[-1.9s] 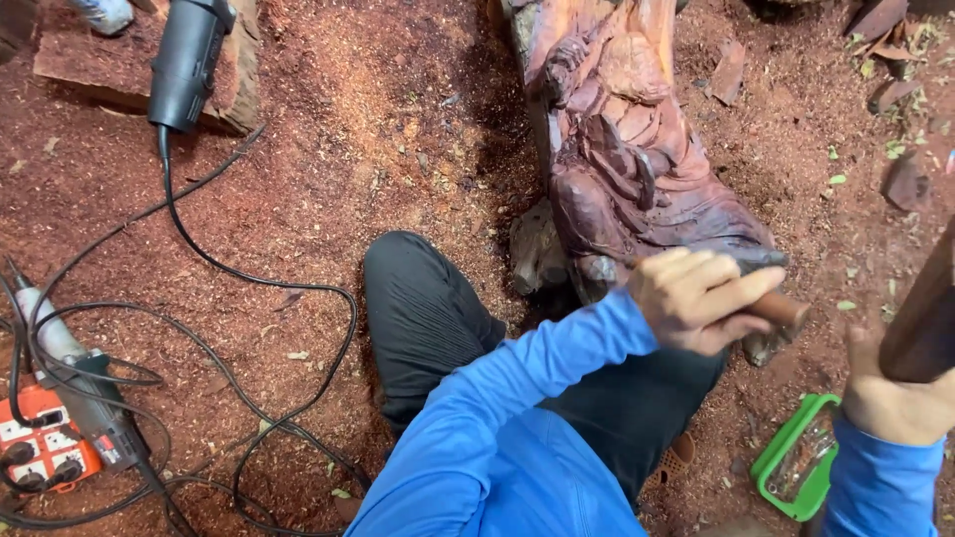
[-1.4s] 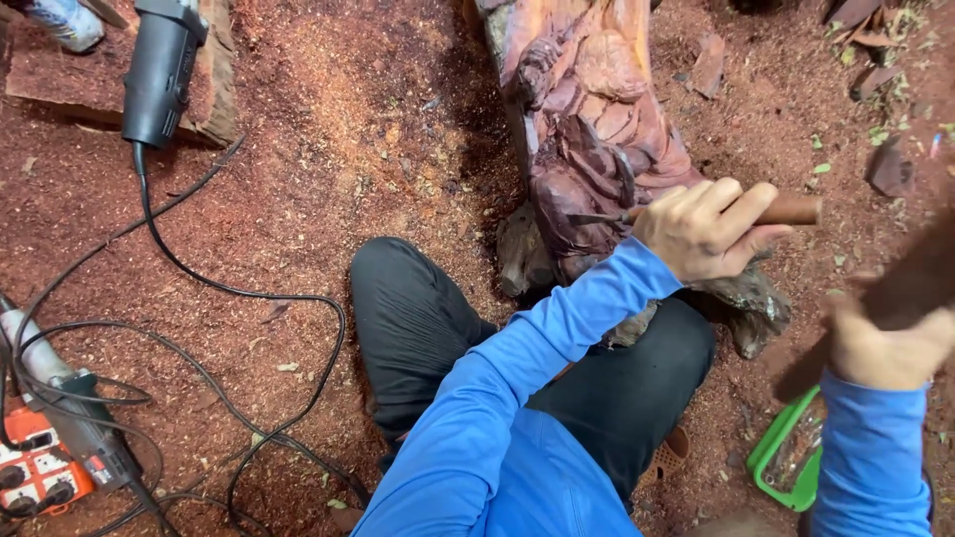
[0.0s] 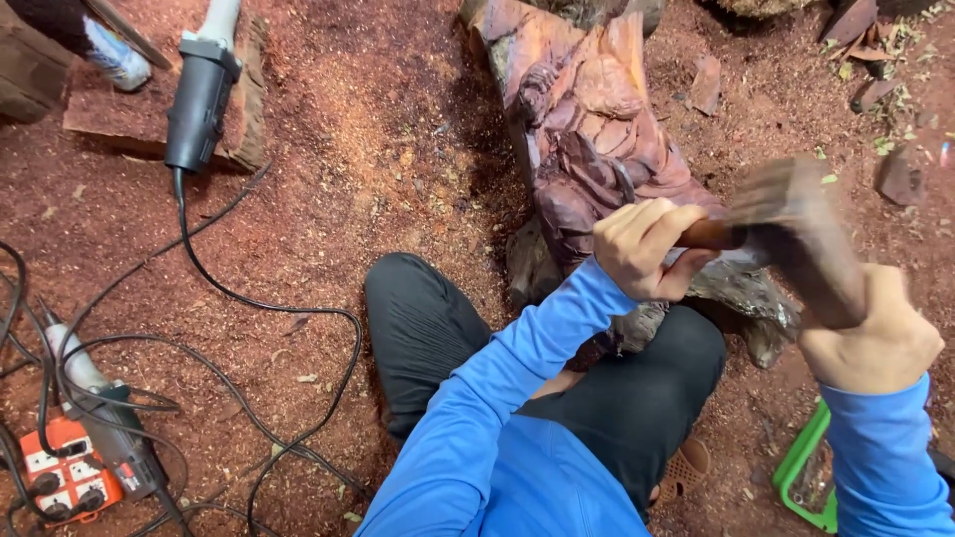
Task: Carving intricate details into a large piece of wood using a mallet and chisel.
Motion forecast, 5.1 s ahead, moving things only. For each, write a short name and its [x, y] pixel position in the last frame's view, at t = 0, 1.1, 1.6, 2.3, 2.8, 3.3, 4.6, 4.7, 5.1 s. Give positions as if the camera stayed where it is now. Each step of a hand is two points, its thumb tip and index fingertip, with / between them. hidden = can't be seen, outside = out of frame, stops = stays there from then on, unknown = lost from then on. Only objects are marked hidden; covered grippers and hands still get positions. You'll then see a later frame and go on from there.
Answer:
wooden club mallet: [816, 261] [769, 314] [769, 314] [769, 314] [737, 264] [856, 319] [912, 275] [909, 270] [919, 274]
wood-handled chisel: [683, 233] [494, 265] [559, 270] [678, 290] [778, 306] [735, 212] [749, 249] [747, 246] [720, 189]
left hand: [715, 244]/[699, 210] [503, 265]/[499, 277] [574, 272]/[559, 267] outside [828, 325]/[822, 283] [786, 216]/[783, 176] [806, 244]/[800, 204] [816, 248]/[809, 208] [776, 183]/[758, 151]
right hand: [840, 272]/[873, 228] [662, 383]/[674, 372] unknown

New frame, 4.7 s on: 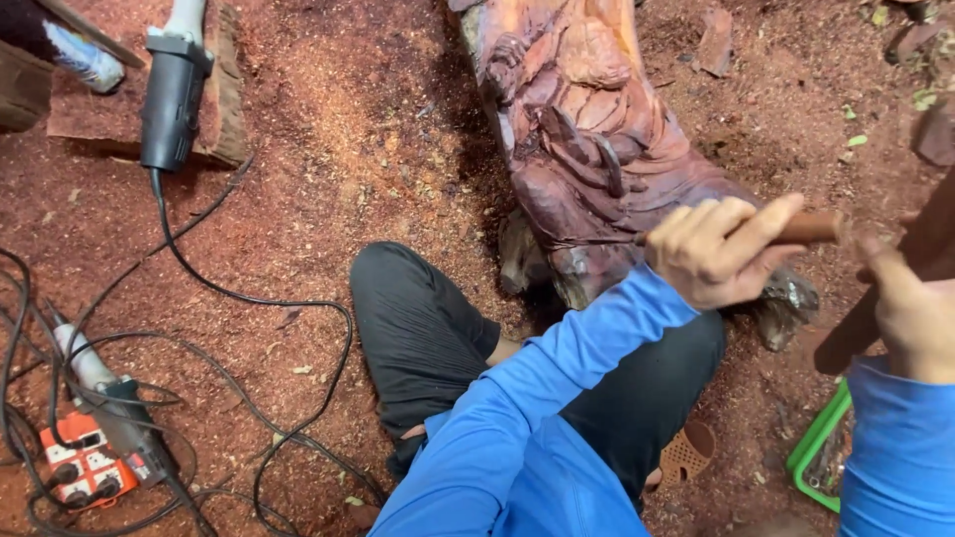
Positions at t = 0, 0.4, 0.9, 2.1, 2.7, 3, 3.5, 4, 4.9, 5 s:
wooden club mallet: [925, 254] [937, 258] [894, 150] [850, 388] [799, 376] [849, 354] [837, 211] [799, 216] [735, 334] [746, 332]
wood-handled chisel: [724, 234] [696, 171] [688, 175] [725, 335] [704, 220] [679, 185] [657, 181] [651, 200] hidden hidden
left hand: [800, 234]/[791, 189] [757, 162]/[737, 126] [742, 166]/[720, 129] [747, 357]/[756, 326] [771, 226]/[769, 181] [740, 186]/[723, 146] [718, 176]/[698, 139] [700, 208]/[683, 170] outside/[828, 470] [825, 522]/[820, 448]
right hand: [879, 244]/[901, 224] [892, 231]/[918, 203] [870, 218]/[900, 188] [798, 419]/[794, 368] [745, 422]/[772, 382] [813, 377]/[875, 322] [839, 282]/[838, 260] [813, 298]/[810, 197] [682, 382]/[695, 361] [688, 383]/[700, 362]

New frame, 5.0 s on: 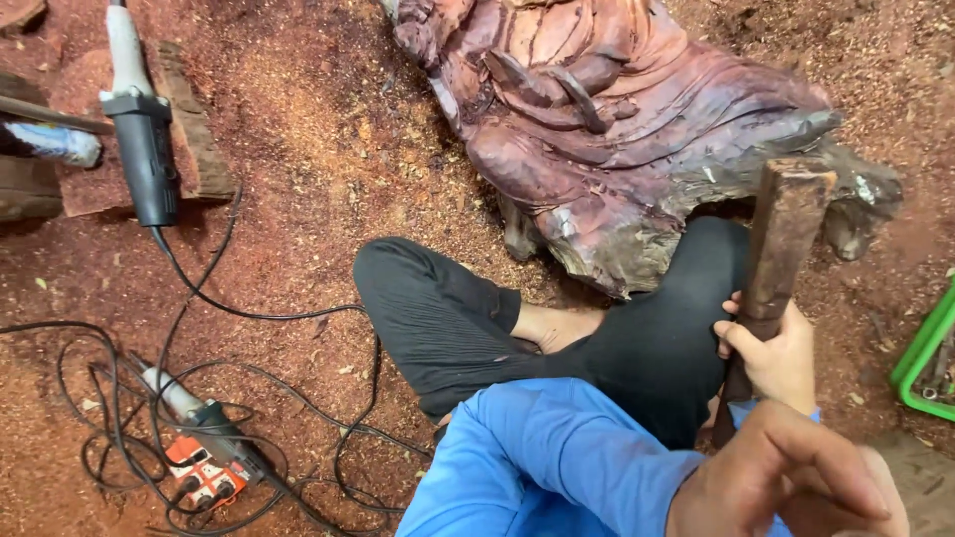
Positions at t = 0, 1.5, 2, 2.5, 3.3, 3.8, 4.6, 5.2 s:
wooden club mallet: [774, 268] hidden hidden hidden [793, 54] [788, 94] [789, 35] [798, 72]
wood-handled chisel: hidden [584, 28] [575, 32] [588, 42] [626, 115] [616, 109] [626, 74] [645, 72]
left hand: [826, 529]/[834, 429] [603, 22]/outside [596, 23]/[595, 5] [605, 41]/[613, 12] [645, 123]/[647, 88] [616, 105]/[630, 74] [646, 78]/[639, 38] [650, 94]/[650, 83]

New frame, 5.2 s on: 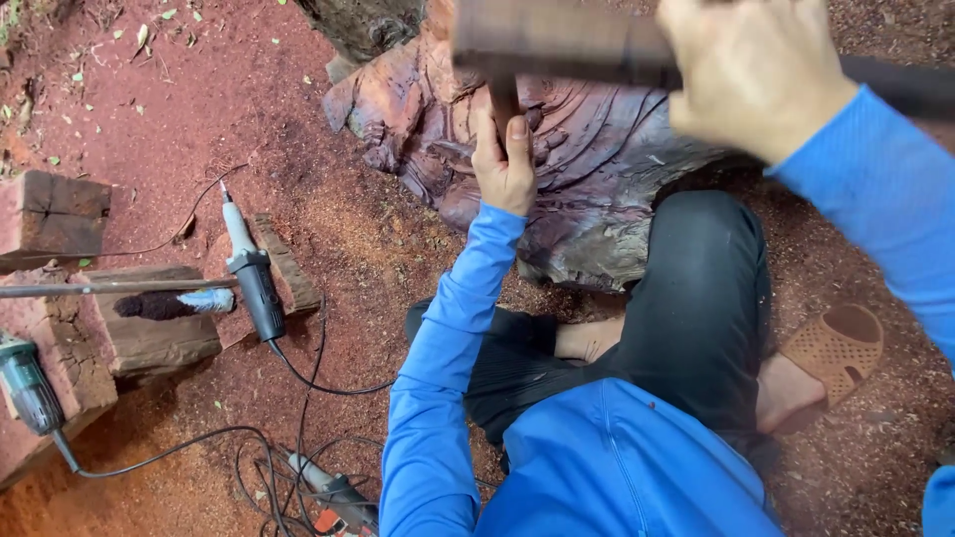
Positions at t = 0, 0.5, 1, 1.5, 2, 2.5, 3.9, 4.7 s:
wooden club mallet: [634, 52] [887, 242] [887, 350] [946, 315] [884, 396] [829, 416] [926, 363] [809, 356]
wood-handled chisel: [506, 113] [575, 316] [620, 305] [605, 285] [612, 280] [611, 276] [589, 294] [605, 285]
left hand: [512, 128]/[522, 116] [599, 338]/[613, 312] [677, 310]/[652, 318] [656, 284]/[637, 290] [662, 290]/[644, 286] [659, 287]/[639, 282] [641, 290]/[617, 297] [646, 324]/[636, 298]
right hand: [701, 67]/[694, 33] [830, 266]/[881, 206] [855, 308]/[825, 353] [816, 346]/[846, 332] [792, 357]/[813, 347] [768, 360]/[787, 352] [803, 359]/[826, 349] [788, 363]/[801, 332]

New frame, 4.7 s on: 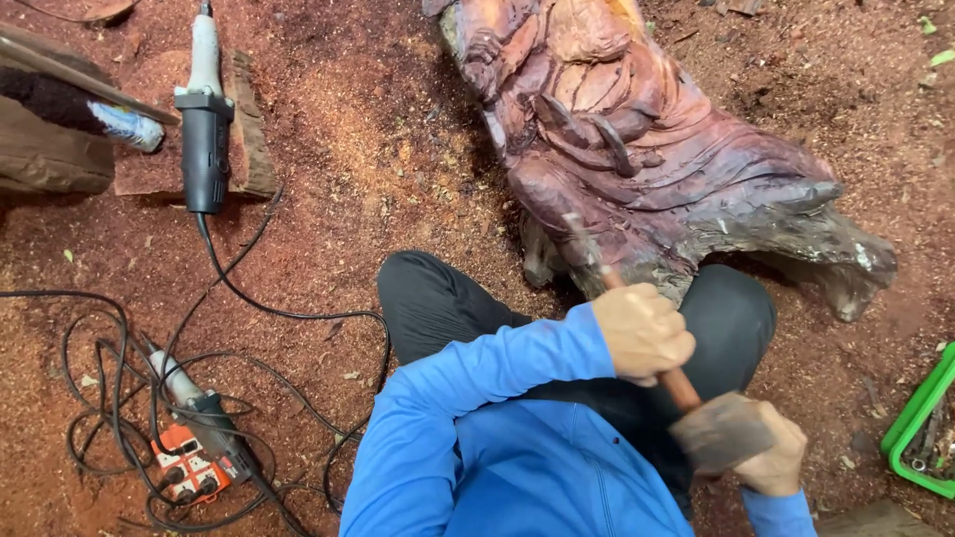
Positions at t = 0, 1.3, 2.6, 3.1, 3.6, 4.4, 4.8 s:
wooden club mallet: [731, 436] [803, 349] outside outside [945, 314] [814, 297] [749, 318]
wood-handled chisel: [639, 318] [709, 223] [639, 183] [640, 196] [626, 249] [520, 130] [603, 101]
left hand: [659, 368]/[669, 344] [792, 242]/[779, 178] [689, 173]/[664, 135] [688, 193]/[663, 155] [669, 256]/[643, 217] [529, 97]/[537, 101] [631, 64]/[626, 73]
right hand: [712, 435]/[734, 414] [737, 420]/[757, 392] [930, 265]/[948, 204] [927, 254]/[924, 194] [901, 309]/[904, 259] [756, 348]/[757, 332] [713, 360]/[717, 350]

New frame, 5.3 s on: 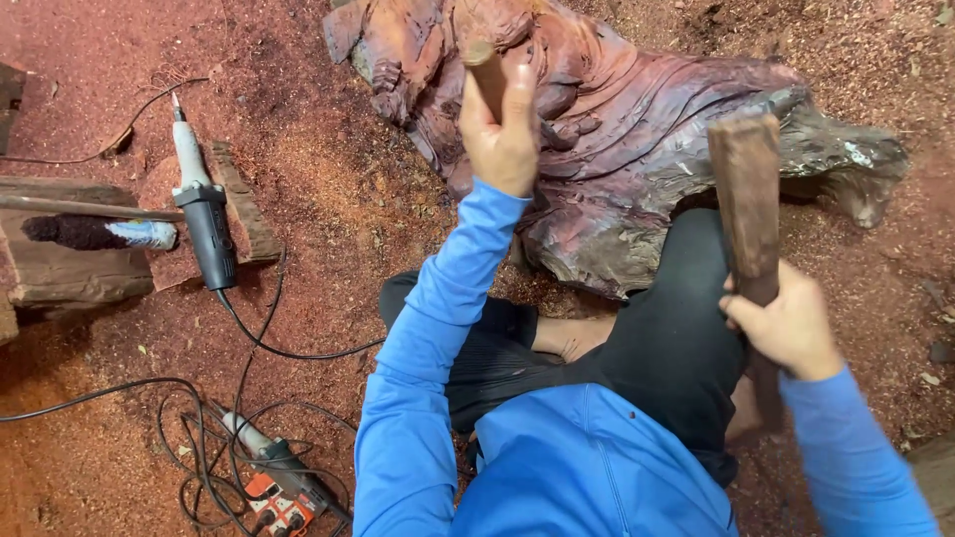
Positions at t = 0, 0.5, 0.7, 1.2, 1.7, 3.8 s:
wooden club mallet: [754, 246] [730, 32] [724, 42] [733, 177] [734, 214] [685, 49]
wood-handled chisel: [494, 98] [538, 104] [554, 118] [442, 289] [480, 395] [502, 149]
left hand: [524, 76]/[523, 78] [571, 93]/[562, 79] [588, 112]/[577, 96] [495, 322]/[481, 314] [499, 403]/[501, 397] [542, 137]/[539, 133]
right hand: [734, 301]/[741, 280] [746, 62]/[753, 10] [782, 113]/[787, 17] [771, 223]/[799, 175] [723, 278]/[729, 266] [788, 77]/[809, 29]

